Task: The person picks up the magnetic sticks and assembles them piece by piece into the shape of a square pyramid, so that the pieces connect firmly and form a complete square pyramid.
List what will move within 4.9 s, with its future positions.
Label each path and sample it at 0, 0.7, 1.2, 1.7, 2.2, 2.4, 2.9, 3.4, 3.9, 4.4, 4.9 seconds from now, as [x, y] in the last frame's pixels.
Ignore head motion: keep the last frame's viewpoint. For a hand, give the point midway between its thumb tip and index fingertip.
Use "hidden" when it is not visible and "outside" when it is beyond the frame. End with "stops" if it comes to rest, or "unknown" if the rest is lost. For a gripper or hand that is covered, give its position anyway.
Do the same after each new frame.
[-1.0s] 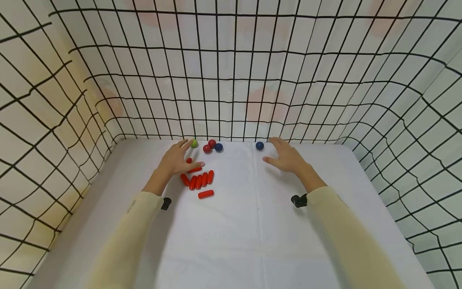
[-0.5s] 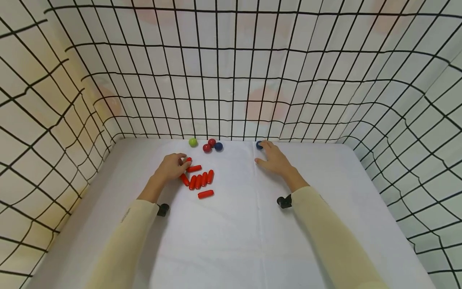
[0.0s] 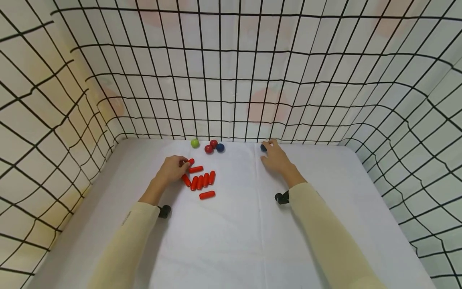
dark blue magnetic ball: [263, 148] [271, 159] [270, 165] [262, 168] [256, 169] [255, 170] [257, 171] stops
red magnetic stick: [190, 162] [193, 161] [205, 161] [226, 165] [240, 168] [242, 171] [247, 172] stops
left hand: [193, 163] [195, 163] [208, 162] [228, 167] [241, 169] [244, 170] [247, 172] [245, 169] [220, 150] [216, 152] [214, 154]
right hand: [264, 149] [270, 159] [271, 166] [264, 168] [258, 170] [257, 170] [253, 171] stops

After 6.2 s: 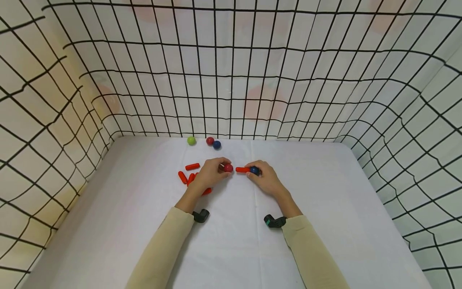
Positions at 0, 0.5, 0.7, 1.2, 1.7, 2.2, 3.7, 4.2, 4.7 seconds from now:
dark blue magnetic ball: [254, 170] [254, 170] [254, 171] [259, 174] [259, 188] [260, 192] [257, 191] stops
red magnetic stick: [243, 169] [242, 170] [243, 170] [246, 172] [253, 175] stops
red magnetic ball: [229, 168] [231, 169] [232, 169] [238, 169] [248, 168] [253, 170] stops
red magnetic stick: [193, 166] [193, 166] [193, 166] [193, 166] [194, 166] [196, 166] [232, 168] [240, 169] [241, 169]
left hand: [234, 169] [237, 170] [237, 169] [230, 166] [206, 161] [200, 164] [233, 168] [241, 169] [242, 168]

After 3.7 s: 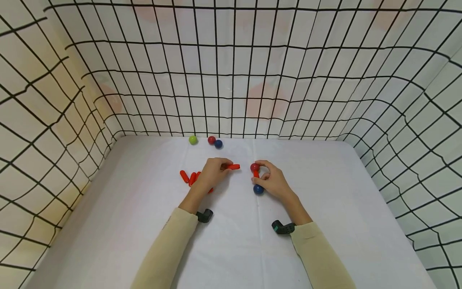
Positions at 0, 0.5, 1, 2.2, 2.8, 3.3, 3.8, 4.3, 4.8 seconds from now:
red magnetic stick: [233, 167] [241, 167] stops
lime green magnetic ball: [193, 140] [193, 140] [193, 140] [193, 140] [193, 140] [193, 140] [195, 146] [199, 152] [216, 161]
left hand: [235, 167] [243, 167] [244, 167] [242, 167] [217, 154] [200, 140] [201, 145] [204, 152] [221, 161]

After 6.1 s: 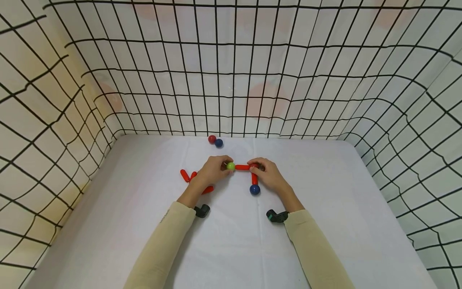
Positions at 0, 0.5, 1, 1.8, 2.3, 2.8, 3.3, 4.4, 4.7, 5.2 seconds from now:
dark blue magnetic ball: [255, 189] [255, 189] [250, 194] [240, 197] [235, 194] [232, 194] [232, 194] [228, 191] stops
red magnetic stick: [255, 179] [254, 181] [254, 185] [252, 191] [248, 191] [246, 192] [246, 192] [242, 191] stops
red magnetic ball: [254, 167] [256, 167] [258, 171] [259, 182] [260, 189] [258, 191] [258, 192] [256, 191] stops
red magnetic stick: [243, 167] [242, 167] [246, 170] [252, 174] stops
lime green magnetic ball: [231, 166] [230, 166] [235, 166] [245, 167] [250, 168] stops
red magnetic stick: [185, 176] [185, 176] [185, 176] [186, 177] [184, 176] [183, 171] [201, 161] [238, 169] stops
left hand: [236, 167] [233, 165] [208, 162] [188, 171] [188, 170] [188, 167] [205, 161] [240, 169] stops

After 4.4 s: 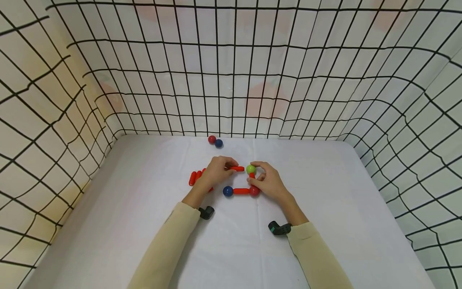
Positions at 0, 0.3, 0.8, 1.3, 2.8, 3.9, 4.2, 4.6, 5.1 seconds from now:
red magnetic ball: [212, 140] [212, 140] [212, 140] [212, 140] [212, 139] [205, 147] [206, 149] [214, 160] [227, 169]
left hand: [240, 169] [242, 169] [241, 170] [241, 170] [216, 143] [210, 146] [210, 150] [218, 160] [232, 170]

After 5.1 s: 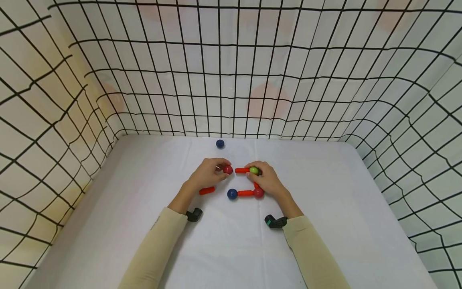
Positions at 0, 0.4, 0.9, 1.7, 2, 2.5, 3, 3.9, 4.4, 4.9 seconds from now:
red magnetic stick: [194, 178] [194, 178] [194, 178] [194, 178] [194, 178] [191, 180] [190, 179] [211, 173] [229, 181] [230, 181]
left hand: [233, 171] [235, 171] [235, 171] [211, 162] [203, 168] [198, 174] [198, 175] [216, 170] [231, 175] [233, 177]

